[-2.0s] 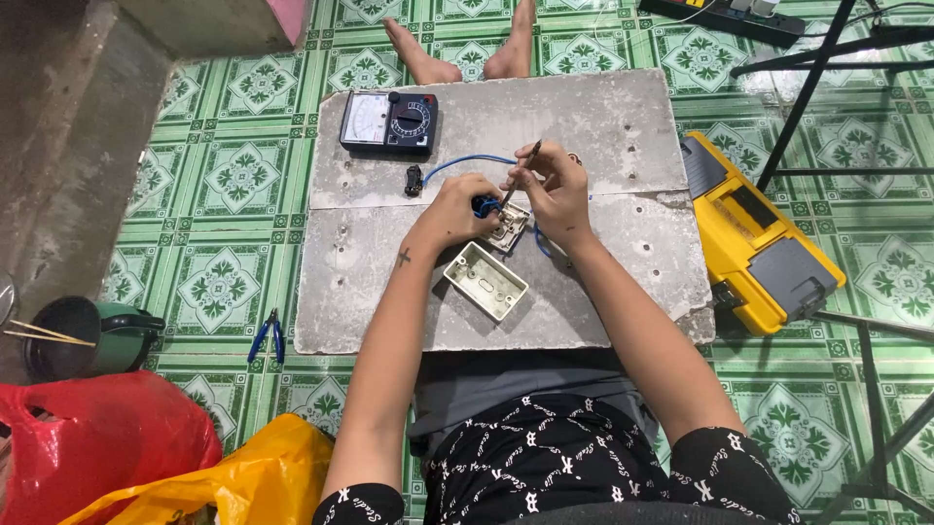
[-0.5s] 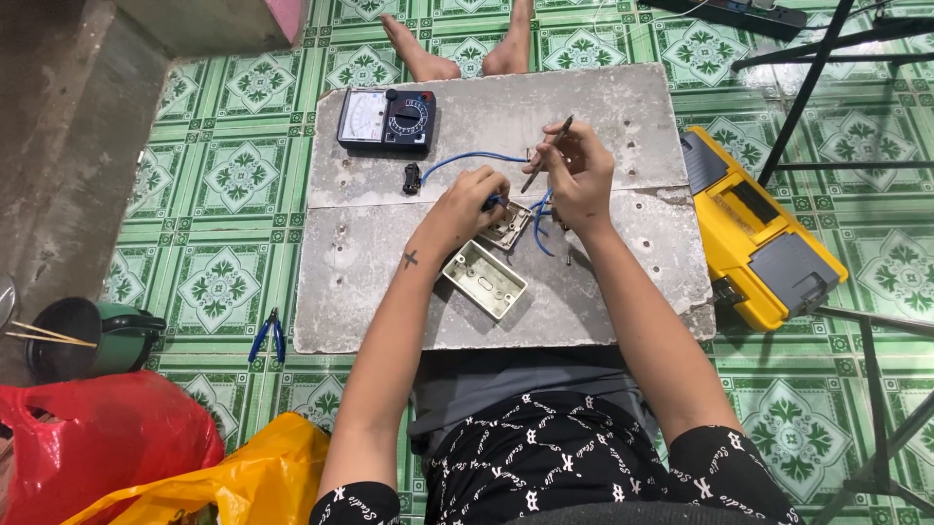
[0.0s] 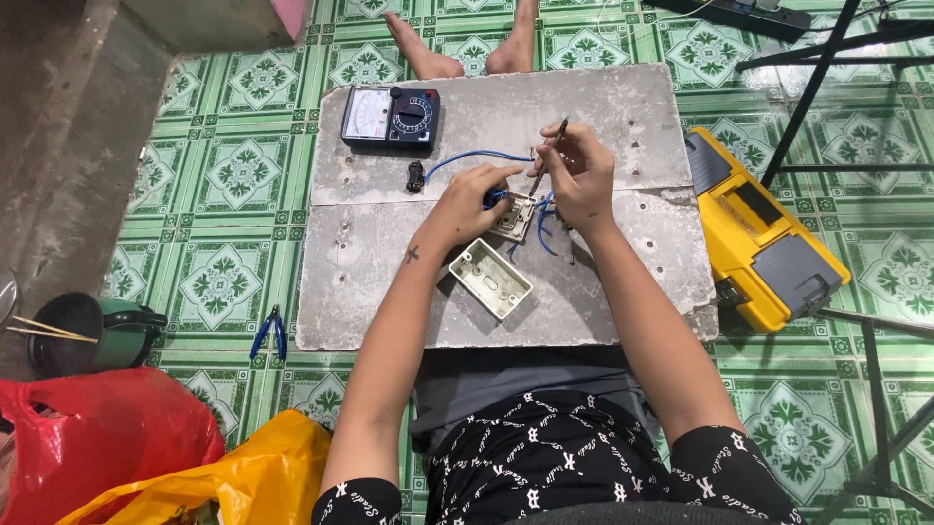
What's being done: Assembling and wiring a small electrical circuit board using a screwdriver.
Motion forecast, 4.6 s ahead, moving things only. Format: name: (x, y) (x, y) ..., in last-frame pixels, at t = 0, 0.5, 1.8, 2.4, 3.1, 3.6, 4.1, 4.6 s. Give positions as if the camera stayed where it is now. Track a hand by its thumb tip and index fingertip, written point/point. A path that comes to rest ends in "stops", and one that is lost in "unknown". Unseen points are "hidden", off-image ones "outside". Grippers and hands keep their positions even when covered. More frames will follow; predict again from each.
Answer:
thin metal screwdriver: (547, 157) (527, 168) (521, 149) (522, 154) (527, 162) (527, 166) (528, 172) (519, 184)
cream socket plate with black parts and blue wiring: (508, 213) (497, 207) (488, 183) (489, 178) (487, 167) (481, 170) stops
left hand: (509, 203)/(521, 170) (492, 226)/(502, 180) (485, 184)/(490, 151) (486, 183)/(480, 148) (477, 171)/(468, 139) (482, 175)/(473, 140) (469, 160)/(471, 142) (474, 161)/(470, 152)
right hand: (541, 145)/(543, 135) (522, 155)/(525, 146) (522, 151)/(507, 135) (527, 158)/(514, 150) (533, 167)/(528, 169) (530, 171)/(524, 165) (528, 175)/(522, 171) (519, 189)/(515, 183)

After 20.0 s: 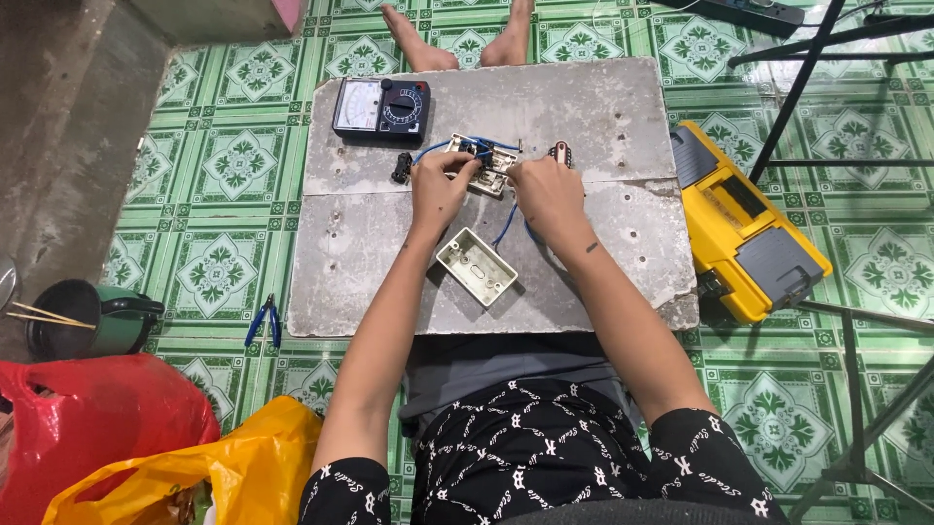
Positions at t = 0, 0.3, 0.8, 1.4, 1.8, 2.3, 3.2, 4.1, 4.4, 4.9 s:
left hand: (476, 165)/(474, 158) (476, 163)/(475, 158) (477, 165)/(475, 159) (476, 163)/(475, 159) (474, 160)/(469, 158) (470, 148)/(469, 162) (492, 177)/(480, 145) (489, 172)/(478, 146) (485, 171)/(476, 146) (489, 182)/(487, 154)
right hand: (518, 178)/(518, 183) (518, 185)/(523, 188) (521, 178)/(521, 188) (517, 182)/(520, 185) (514, 179)/(516, 180) (527, 183)/(526, 176) (537, 189)/(535, 180) (534, 187)/(530, 185) (530, 187)/(527, 183) (525, 188)/(525, 180)

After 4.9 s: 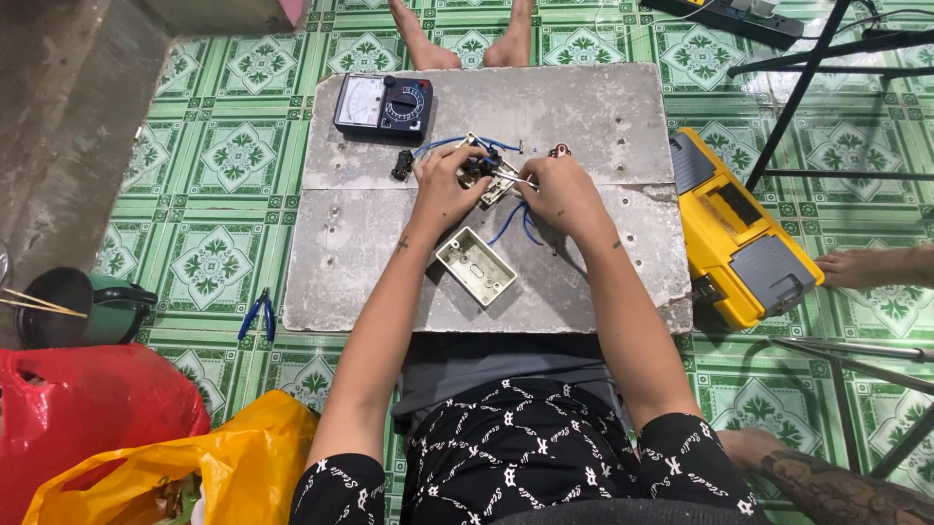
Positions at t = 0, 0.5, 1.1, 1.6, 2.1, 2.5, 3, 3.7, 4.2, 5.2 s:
left hand: (490, 182)/(488, 154) (493, 182)/(488, 158) (496, 178)/(487, 158) (496, 176)/(487, 156) (494, 179)/(487, 159) (493, 182)/(488, 162) (484, 175)/(476, 155) (484, 171)/(474, 152) (477, 162)/(474, 154) (476, 172)/(479, 155)

